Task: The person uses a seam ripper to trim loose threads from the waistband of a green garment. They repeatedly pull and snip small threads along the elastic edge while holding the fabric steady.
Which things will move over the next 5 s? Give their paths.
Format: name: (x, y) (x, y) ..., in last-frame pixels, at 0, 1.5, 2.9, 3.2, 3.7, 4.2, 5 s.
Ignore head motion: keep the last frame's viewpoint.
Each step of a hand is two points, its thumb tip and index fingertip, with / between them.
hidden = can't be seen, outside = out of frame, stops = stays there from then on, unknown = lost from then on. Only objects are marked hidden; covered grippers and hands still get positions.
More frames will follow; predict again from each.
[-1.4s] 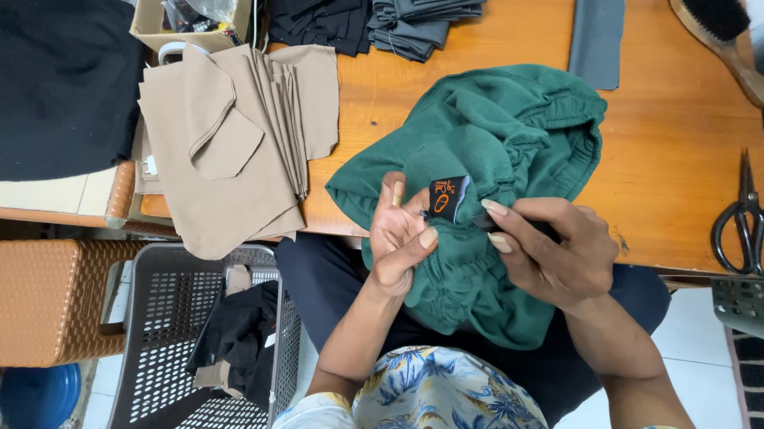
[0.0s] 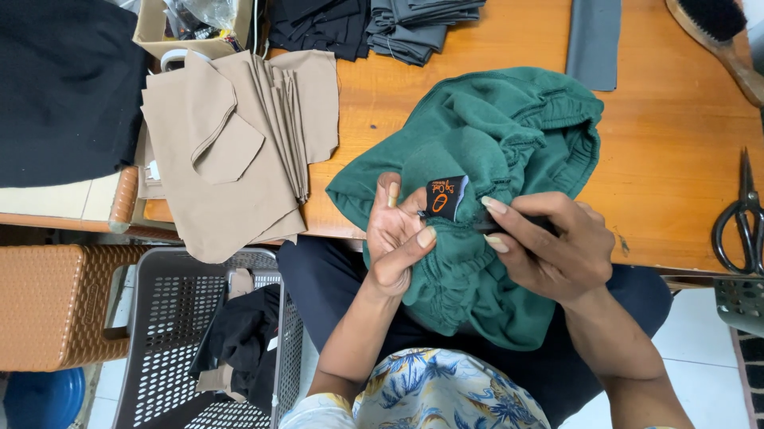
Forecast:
green garment with elastic waistband: (477, 181) (459, 205) (508, 145) (459, 169) (454, 157) (439, 160) (427, 171)
small black thread snips: (525, 224) (583, 150) outside (557, 265) (524, 289) (643, 268) (650, 199)
left hand: (432, 234)/(394, 189) (345, 174)/(305, 139) outside (466, 48)/(414, 68) (494, 179)/(448, 112) (434, 195)/(404, 168) (409, 173)/(402, 169)
right hand: (500, 226)/(489, 206) (531, 152)/(566, 134) (761, 122)/outside (511, 216)/(533, 251) (460, 261)/(498, 287) (631, 240)/(630, 249) (637, 185)/(661, 198)

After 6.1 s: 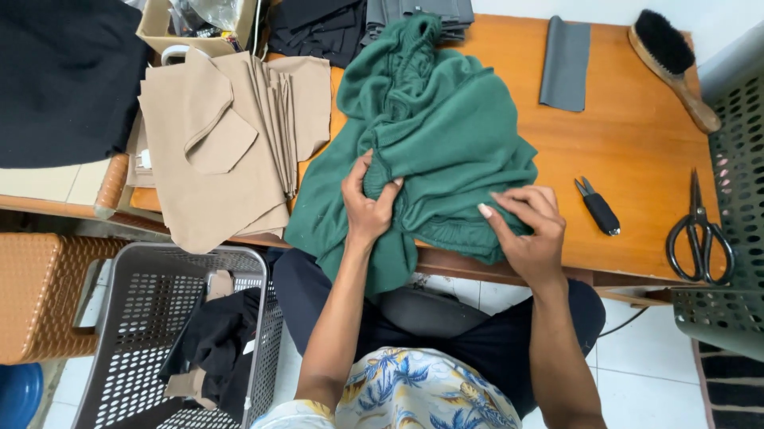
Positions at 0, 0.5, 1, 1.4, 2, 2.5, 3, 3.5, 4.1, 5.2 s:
green garment with elastic waistband: (412, 153) (410, 167) (446, 173) (450, 175) (439, 186) (444, 182) (441, 176) (432, 174) (435, 170) (431, 176)
small black thread snips: (598, 209) (598, 209) (598, 209) (598, 209) (598, 209) (598, 209) (598, 209) (598, 209) (598, 204) (547, 169)
left hand: (399, 175)/(388, 170) (383, 165)/(375, 154) (424, 103)/(424, 61) (411, 101)/(405, 76) (436, 203)/(447, 154) (459, 211)/(448, 151) (439, 200)/(455, 188) (440, 217)/(456, 196) (456, 240)/(464, 220) (464, 250)/(479, 241)
right hand: (483, 211)/(492, 198) (486, 254)/(479, 264) (544, 179)/(591, 122) (577, 179)/(579, 183) (531, 198)/(542, 182) (486, 187)/(495, 185) (471, 211)/(479, 212) (608, 191)/(630, 184) (587, 207)/(605, 202) (531, 216)/(511, 185)

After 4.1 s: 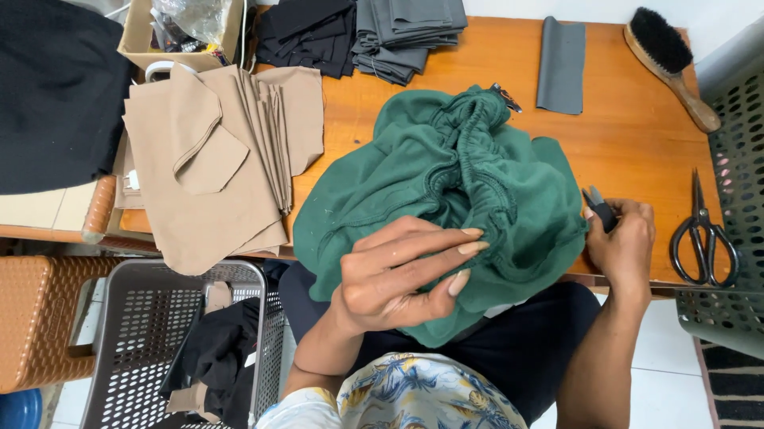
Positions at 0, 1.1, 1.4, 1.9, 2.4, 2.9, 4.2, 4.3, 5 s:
small black thread snips: (603, 212) (572, 222) (569, 227) (586, 227) (591, 226) (551, 275) (566, 218) (553, 221) (562, 220)
left hand: (465, 275)/(472, 253) (473, 283)/(490, 277) (475, 286)/(491, 280) (476, 292)/(491, 282) (471, 289)/(468, 268) (442, 279)/(434, 254) (487, 247)/(485, 237) (488, 248)/(485, 241) (483, 243)/(485, 246)
right hand: (590, 211)/(607, 205) (541, 242)/(520, 210) (537, 242)/(519, 215) (542, 238)/(528, 215) (538, 245)/(535, 197) (475, 264)/(483, 219) (516, 205)/(505, 220) (505, 206)/(496, 221) (540, 241)/(513, 208)

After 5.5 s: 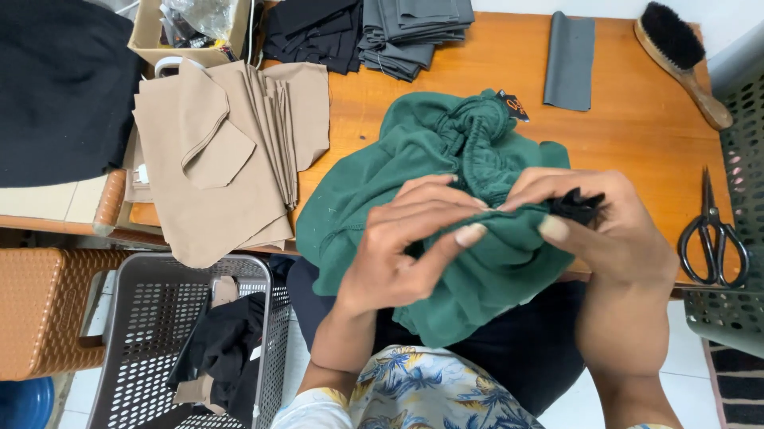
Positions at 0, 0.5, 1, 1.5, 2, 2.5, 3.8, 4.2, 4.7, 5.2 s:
small black thread snips: (575, 207) (553, 196) (557, 220) (567, 247) (541, 238) (520, 249) (519, 252) (513, 249) (510, 253) (505, 249)
left hand: (479, 231)/(486, 222) (473, 203)/(460, 199) (490, 240)/(473, 240) (500, 247)/(491, 238) (501, 266)/(496, 257) (499, 276)/(492, 260) (498, 277)/(491, 259) (498, 276)/(488, 262) stops
right hand: (533, 222)/(508, 214) (488, 191)/(497, 187) (515, 216)/(516, 235) (510, 234)/(524, 230) (550, 248)/(522, 210) (528, 257)/(504, 228) (522, 252)/(503, 233) (520, 255)/(497, 230) (518, 254)/(498, 236) (512, 254)/(492, 231)

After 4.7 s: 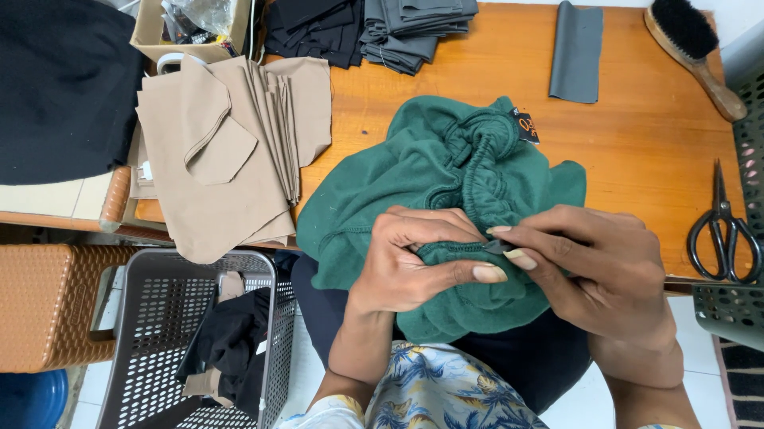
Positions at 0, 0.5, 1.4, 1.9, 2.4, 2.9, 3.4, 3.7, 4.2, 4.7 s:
green garment with elastic waistband: (442, 200) (441, 199) (441, 204) (444, 202) (447, 201) (450, 202) (448, 200) (449, 196) (457, 198) (465, 194)
small black thread snips: (511, 249) (506, 245) (538, 249) (570, 249) (588, 254) (592, 257) (590, 265) (595, 295) (566, 323) (594, 296)
left hand: (498, 275)/(489, 260) (495, 274)/(485, 259) (491, 278)/(488, 267) (480, 259)/(477, 252) (501, 256)/(487, 238) (491, 254)/(490, 243) (480, 248)/(463, 250) (498, 252)/(476, 255) (489, 265)/(471, 259) (492, 259)/(449, 267)
right hand: (519, 250)/(499, 232) (513, 251)/(492, 227) (545, 263)/(529, 225) (524, 259)/(523, 238) (544, 243)/(546, 237) (549, 242)/(547, 236) (544, 237)/(550, 230) (533, 254)/(542, 229) (537, 266)/(533, 251) (577, 338)/(529, 240)

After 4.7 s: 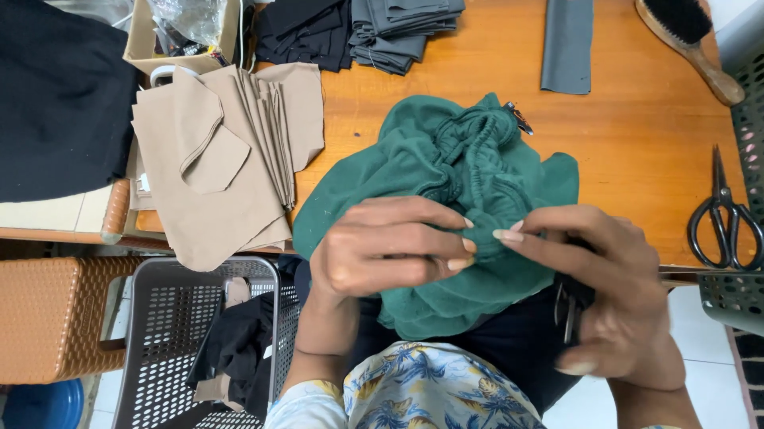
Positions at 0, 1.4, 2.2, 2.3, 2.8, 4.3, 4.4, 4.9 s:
green garment with elastic waistband: (442, 194) (434, 198) (433, 198) (433, 198) (431, 201) stops
small black thread snips: (573, 292) (536, 273) (535, 274) (535, 274) (534, 277) (540, 284) stops
left hand: (469, 259)/(429, 268) (472, 284)/(455, 278) (470, 287)/(454, 280) (471, 287)/(454, 281) (468, 293)/(451, 286) stops
right hand: (555, 335)/(510, 237) (535, 293)/(510, 255) (542, 294)/(518, 261) (541, 294)/(518, 260) (529, 297)/(509, 263) stops

